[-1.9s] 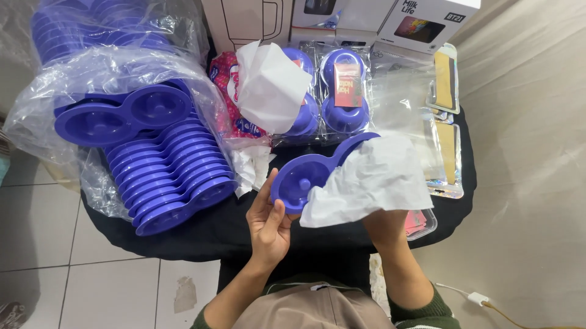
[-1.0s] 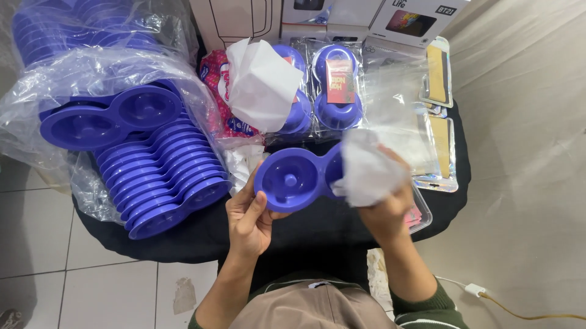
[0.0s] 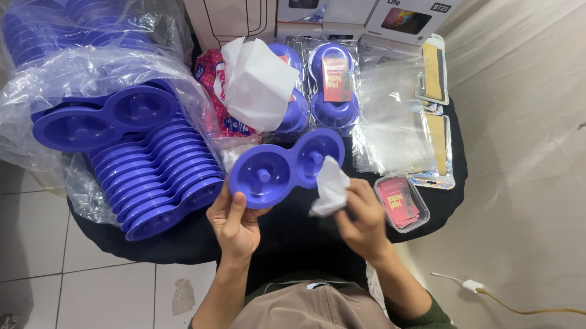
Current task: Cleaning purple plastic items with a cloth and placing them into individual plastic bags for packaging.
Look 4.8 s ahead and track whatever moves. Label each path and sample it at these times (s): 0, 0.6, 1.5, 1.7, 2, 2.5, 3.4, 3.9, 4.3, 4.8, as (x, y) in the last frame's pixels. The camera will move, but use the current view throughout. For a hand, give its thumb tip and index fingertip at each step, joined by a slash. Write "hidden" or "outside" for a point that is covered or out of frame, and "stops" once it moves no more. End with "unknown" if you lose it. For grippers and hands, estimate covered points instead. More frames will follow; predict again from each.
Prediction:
purple double donut mold: (293, 167) (309, 178) (309, 180) (314, 180) (313, 178) (310, 173) (317, 163) (321, 171) (322, 168) (326, 167)
white wiping tissue: (331, 187) (344, 176) (418, 163) (359, 166) (359, 165) (327, 181) (382, 181) (315, 190) (315, 169) (389, 158)
left hand: (240, 194)/(232, 169) (251, 200)/(248, 174) (250, 206)/(244, 178) (256, 208)/(250, 181) (256, 209)/(250, 183) (254, 199)/(249, 172) (268, 192)/(259, 166) (279, 206)/(268, 173) (295, 208)/(281, 177) (291, 209)/(276, 175)
right hand: (334, 200)/(332, 197) (338, 172)/(339, 178) (416, 163)/(415, 169) (373, 163)/(366, 164) (379, 156)/(370, 158) (323, 197)/(322, 194) (344, 193)/(367, 169) (321, 205)/(321, 196) (300, 192)/(314, 163) (378, 187)/(418, 168)

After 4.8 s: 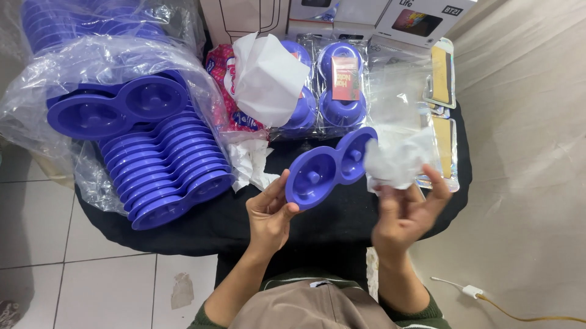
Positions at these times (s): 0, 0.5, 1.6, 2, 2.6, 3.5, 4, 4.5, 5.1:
purple double donut mold: (335, 165) (321, 172) (333, 179) (316, 164) (322, 160) (324, 168) (326, 167) (328, 169) (318, 159)
white wiping tissue: (398, 158) (428, 162) (379, 176) (452, 174) (373, 183) (421, 130) (328, 184) (345, 183) (313, 176)
left hand: (299, 206)/(285, 171) (263, 202)/(260, 169) (277, 215)/(271, 185) (264, 197)/(255, 168) (267, 197)/(259, 168) (270, 193)/(265, 166) (277, 197)/(270, 167) (286, 207)/(275, 171) (266, 187)/(264, 159)
right hand: (386, 187)/(427, 169) (417, 183)/(441, 176) (343, 186)/(357, 164) (450, 192)/(480, 180) (360, 202)/(389, 189) (427, 154)/(420, 138) (341, 202)/(329, 199) (378, 192)/(369, 174) (331, 202)/(312, 195)

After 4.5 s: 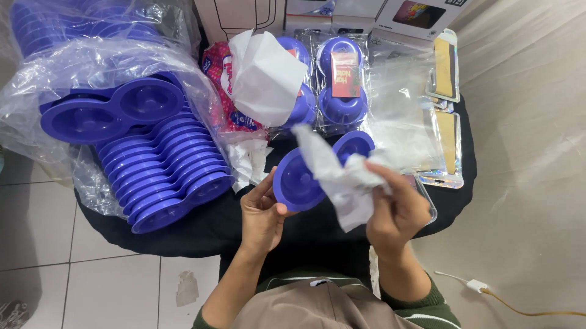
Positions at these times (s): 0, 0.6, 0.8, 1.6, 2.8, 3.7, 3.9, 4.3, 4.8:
purple double donut mold: (328, 168) (318, 157) (321, 160) (319, 159) (320, 167) (298, 170) (307, 171) (323, 176) (322, 189)
white wiping tissue: (345, 183) (312, 176) (435, 152) (422, 148) (295, 200) (400, 158) (354, 164) (328, 186) (384, 176)
left hand: (285, 208)/(274, 171) (264, 188)/(262, 159) (268, 190)/(264, 160) (276, 191)/(268, 162) (272, 204)/(263, 175) (242, 195)/(240, 173) (254, 199)/(249, 174) (279, 211)/(271, 185) (262, 203)/(265, 181)
right hand: (379, 191)/(370, 173) (331, 203)/(311, 196) (442, 185)/(451, 170) (411, 176)/(393, 175) (299, 208)/(300, 207) (410, 175)/(395, 164) (357, 176)/(349, 159) (338, 192)/(328, 168) (381, 180)/(373, 175)

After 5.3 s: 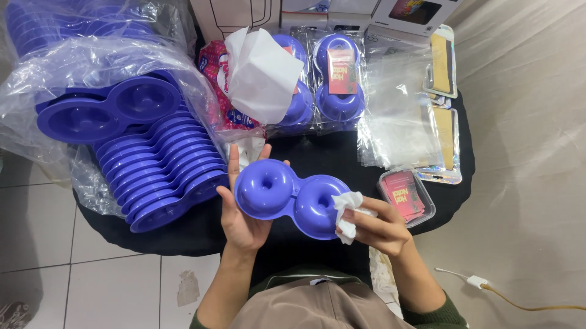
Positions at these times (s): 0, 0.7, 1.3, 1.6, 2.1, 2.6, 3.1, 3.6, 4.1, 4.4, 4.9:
purple double donut mold: (296, 197) (306, 187) (297, 184) (290, 186) (289, 188) (290, 184) (289, 180) (297, 187) (299, 177) (287, 171) (300, 175)
white wiping tissue: (348, 214) (323, 167) (311, 212) (412, 187) (343, 199) (332, 183) (365, 184) (325, 183) (312, 182) (313, 213) (316, 165)
left hand: (216, 188)/(234, 147) (239, 205)/(249, 167) (241, 224)/(227, 196) (218, 216)/(197, 181) (210, 208)/(198, 180) (213, 204)/(201, 171) (230, 192)/(218, 161) (247, 204)/(221, 176) (244, 197)/(240, 161) (222, 194)/(210, 158) (252, 218)/(239, 193)
right hand: (341, 223)/(343, 226) (323, 191)/(326, 164) (319, 228)/(330, 210) (414, 185)/(419, 166) (344, 232)/(342, 212) (332, 204)/(340, 187) (365, 187)/(359, 172) (322, 189)/(327, 168) (308, 211)/(306, 178) (311, 215)/(313, 198) (311, 190)/(303, 177)

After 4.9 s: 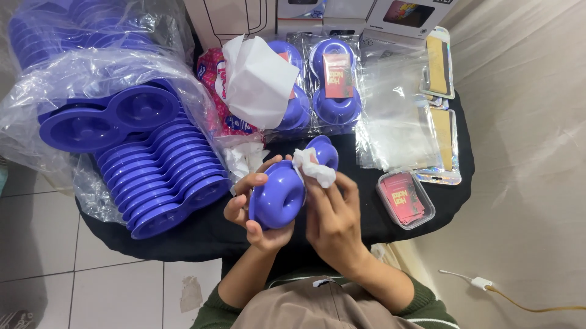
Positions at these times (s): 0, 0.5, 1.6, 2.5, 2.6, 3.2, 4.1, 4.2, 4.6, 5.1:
purple double donut mold: (299, 178) (293, 177) (304, 198) (310, 209) (312, 216) (305, 209) (301, 193) (299, 193) (302, 193) (296, 185)
white wiping tissue: (314, 168) (347, 185) (335, 177) (306, 203) (339, 144) (342, 155) (305, 198) (297, 208) (317, 203) (303, 229)
left hand: (252, 222)/(238, 197) (239, 211)/(228, 186) (248, 175)/(260, 143) (262, 159)/(303, 144) (264, 163)/(306, 149) (255, 181)/(307, 148) (274, 177)/(299, 153) (272, 177)/(296, 154) (270, 186)/(304, 163) (260, 180)/(281, 160)
right hand: (310, 193)/(302, 181) (374, 187)/(373, 179) (333, 202)/(323, 212) (310, 224)/(306, 230) (345, 181)/(331, 178) (362, 165)/(338, 158) (307, 196)/(293, 189) (301, 206)/(285, 199) (326, 181)/(322, 174) (304, 215)/(309, 216)

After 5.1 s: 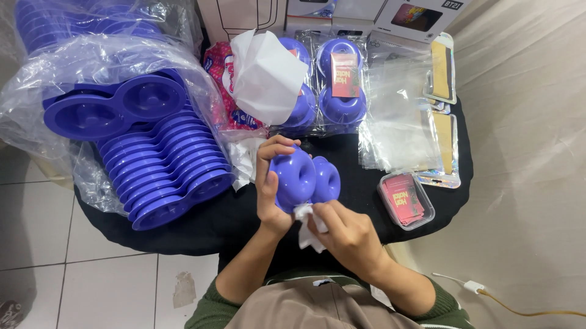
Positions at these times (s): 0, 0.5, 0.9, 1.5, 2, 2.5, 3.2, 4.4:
purple double donut mold: (308, 180) (308, 181) (305, 179) (288, 185) (297, 179) (316, 183) (340, 178) (332, 165)
white wiping tissue: (309, 226) (322, 196) (324, 190) (323, 172) (357, 180) (387, 185) (332, 190) (307, 205)
left hand: (272, 173)/(292, 155) (260, 166)/(280, 147) (253, 166)/(273, 147) (227, 163)/(242, 145) (231, 161)/(245, 152) (243, 173)/(275, 152) (280, 184)/(300, 155) (282, 196)/(293, 157)
right hand: (311, 212)/(315, 213) (317, 206)/(316, 210) (311, 206)/(305, 211) (340, 182)/(322, 176) (355, 187)/(356, 184) (380, 171)/(386, 166) (338, 203)/(327, 197) (313, 211)/(300, 197)

